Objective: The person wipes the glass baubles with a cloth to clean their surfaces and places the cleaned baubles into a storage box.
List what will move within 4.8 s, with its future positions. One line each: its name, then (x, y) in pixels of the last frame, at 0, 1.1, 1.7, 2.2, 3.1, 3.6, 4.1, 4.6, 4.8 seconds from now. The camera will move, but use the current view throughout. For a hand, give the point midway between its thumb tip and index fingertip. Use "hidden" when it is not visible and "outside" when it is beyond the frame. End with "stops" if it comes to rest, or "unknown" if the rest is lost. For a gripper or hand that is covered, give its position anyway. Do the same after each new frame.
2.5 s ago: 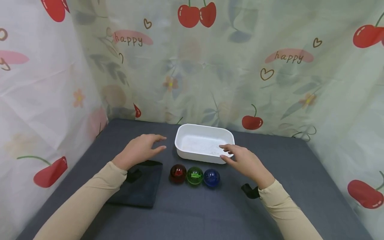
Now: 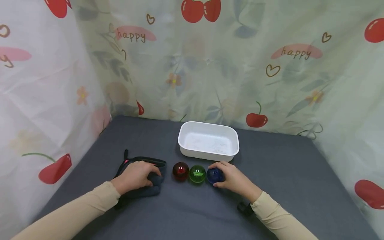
blue glass bauble: (215, 176) (212, 140) (210, 143) (211, 140) (212, 140) (213, 145) (212, 142) (212, 144) (212, 145)
dark grey cloth: (143, 177) (194, 146) (196, 151) (197, 150) (200, 149) (198, 153) (198, 150) (200, 153) (197, 154)
left hand: (159, 179) (193, 130) (197, 135) (196, 131) (199, 135) (201, 141) (200, 138) (200, 139) (199, 141)
right hand: (211, 174) (212, 141) (207, 143) (208, 142) (209, 140) (207, 145) stops

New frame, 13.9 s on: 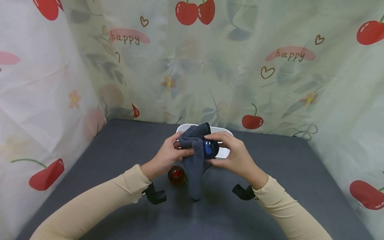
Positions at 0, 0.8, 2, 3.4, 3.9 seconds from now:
left hand: (195, 142) (195, 148) (197, 147) stops

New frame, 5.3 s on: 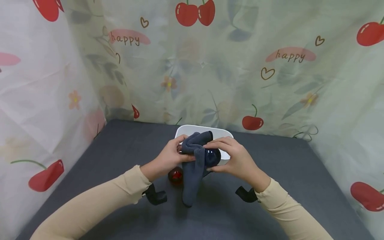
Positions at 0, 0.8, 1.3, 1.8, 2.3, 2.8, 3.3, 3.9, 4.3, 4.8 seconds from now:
right hand: (206, 157) (210, 151) (209, 153) (208, 157) (207, 156) (208, 153) (208, 152) (208, 151) (208, 149) (207, 153)

